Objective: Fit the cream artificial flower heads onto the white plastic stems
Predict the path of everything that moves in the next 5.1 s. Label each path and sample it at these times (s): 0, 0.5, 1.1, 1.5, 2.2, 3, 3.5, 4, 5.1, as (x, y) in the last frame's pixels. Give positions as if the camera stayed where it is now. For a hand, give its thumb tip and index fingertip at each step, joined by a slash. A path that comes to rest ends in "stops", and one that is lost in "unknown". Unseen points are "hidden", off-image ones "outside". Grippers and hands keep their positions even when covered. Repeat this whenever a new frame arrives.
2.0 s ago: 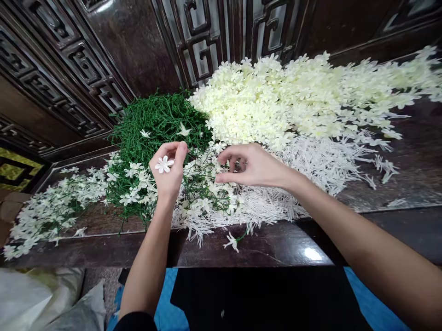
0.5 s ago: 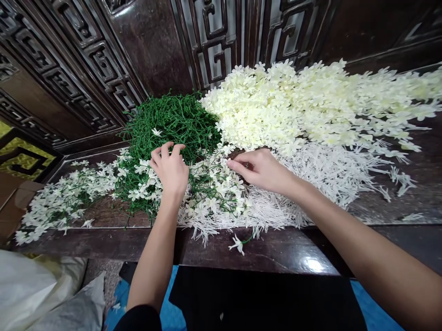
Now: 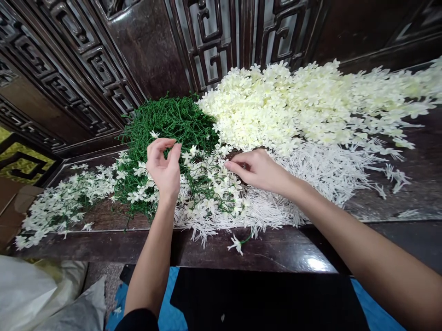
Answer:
white flower on a green stem: (166, 154) (166, 154) (169, 145) (187, 167) hidden hidden hidden hidden hidden
bunch of white flowers on green stems: (216, 184) (216, 184) (216, 184) (216, 184) (217, 176) (159, 161) (120, 158) (84, 182) (84, 182)
left hand: (179, 147)/(176, 142) (183, 143)/(178, 141) (177, 139)/(177, 135) (155, 138)/(193, 158) (214, 180)/(214, 174) (160, 155)/(154, 151) (115, 146)/(108, 154) (87, 169)/(25, 166) (180, 81)/(179, 88)
right hand: (221, 166)/(240, 181) (227, 158)/(230, 167) (225, 158)/(230, 168) (228, 157)/(232, 169) (232, 152)/(237, 166) (233, 152)/(238, 167) (221, 177)/(223, 178) (221, 170)/(222, 171) (240, 140)/(234, 139)

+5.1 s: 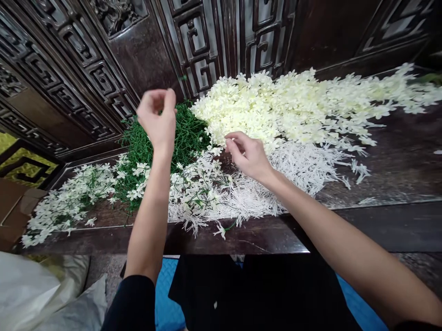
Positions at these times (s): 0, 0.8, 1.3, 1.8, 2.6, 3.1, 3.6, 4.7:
thin green plastic stem: (173, 93) (216, 147) (225, 144) (223, 164) (230, 156) (228, 158) (226, 160) (222, 156)
left hand: (172, 92)/(171, 98) (219, 142)/(210, 147) (228, 144)/(224, 143) (238, 157)/(235, 158) (229, 153)/(236, 153) (220, 152)/(230, 149) (220, 149)/(227, 149) (238, 149)/(236, 152)
right hand: (225, 141)/(222, 141) (245, 150)/(252, 156) (254, 155)/(247, 155) (249, 154)/(242, 158) (245, 136)/(242, 142) (251, 100)/(254, 95) (246, 120)/(244, 105) (251, 163)/(250, 159)

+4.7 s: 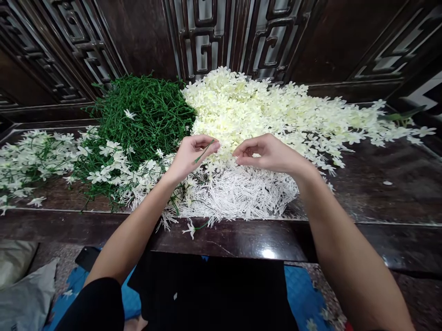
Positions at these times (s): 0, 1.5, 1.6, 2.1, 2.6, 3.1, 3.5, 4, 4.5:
thin green plastic stem: (205, 152) (212, 151) (212, 152) (218, 149) (213, 144) (215, 140) (216, 148) (210, 146) (214, 148)
cream flower head: (234, 158) (224, 151) (224, 150) (225, 148) stops
left hand: (223, 146)/(221, 150) (227, 151)/(222, 149) (227, 151)/(221, 148) (221, 151)/(222, 138) (217, 145)/(217, 141) (220, 148)/(214, 148) (223, 151)/(222, 148) (219, 146)/(223, 146) (222, 148)/(224, 151)
right hand: (234, 164)/(233, 160) (220, 154)/(226, 150) (220, 155)/(225, 148) (221, 153)/(227, 154) (224, 150)/(231, 150) (222, 149)/(229, 147) (223, 150)/(227, 148) (225, 147)/(230, 147) (229, 149)/(227, 152)

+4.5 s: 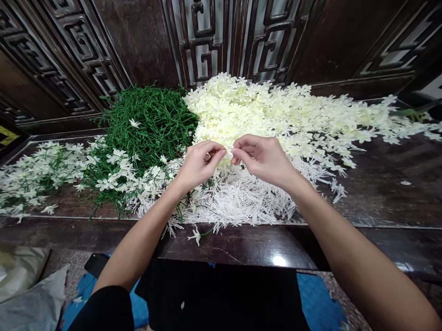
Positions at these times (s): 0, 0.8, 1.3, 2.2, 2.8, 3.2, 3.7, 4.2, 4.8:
thin green plastic stem: (218, 153) (220, 151) (222, 153) (223, 152) (222, 151) (222, 152) (221, 147) (200, 142) (215, 161)
cream flower head: (231, 151) (230, 151) (230, 152) (229, 150) (228, 149) (228, 150) (230, 146) (201, 132) (218, 155)
left hand: (225, 153)/(227, 156) (226, 153)/(226, 152) (225, 152)/(226, 154) (222, 154)/(224, 160) (221, 152)/(224, 159) (220, 153)/(224, 161) (218, 149)/(222, 154) (217, 147)/(215, 144) (232, 163)/(228, 160)

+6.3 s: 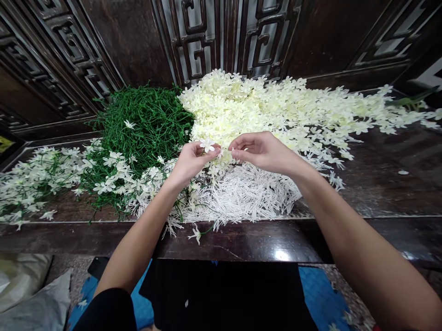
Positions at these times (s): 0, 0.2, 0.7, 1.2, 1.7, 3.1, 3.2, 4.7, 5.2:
left hand: (222, 153)/(220, 152) (224, 153)/(220, 152) (227, 155)/(221, 157) (224, 154)/(220, 154) (224, 154)/(219, 148) (224, 155)/(220, 152) (226, 156)/(221, 153) (223, 153)/(216, 141) (211, 141)/(211, 134)
right hand: (226, 156)/(227, 155) (223, 157)/(226, 153) (224, 159)/(222, 157) (226, 154)/(228, 150) (221, 161)/(224, 146) (222, 144)/(219, 139) (219, 148)/(216, 140) (219, 156)/(224, 155) (221, 159)/(223, 159)

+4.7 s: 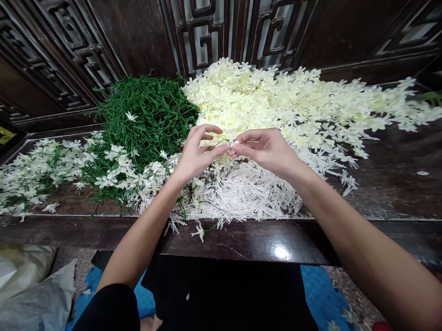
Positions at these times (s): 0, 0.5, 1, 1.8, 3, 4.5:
thin green plastic stem: (220, 143) (211, 149) (219, 145) (225, 139) (225, 145) (225, 150)
left hand: (229, 148)/(222, 135) (217, 135)/(218, 128) (224, 142)/(227, 138) (228, 143)/(231, 141) (231, 147)/(233, 153) (224, 151)/(230, 159)
right hand: (226, 152)/(231, 151) (228, 155)/(229, 154) (226, 157)/(226, 154) (232, 146)/(239, 144) (233, 147)/(229, 150) (231, 152)/(230, 158)

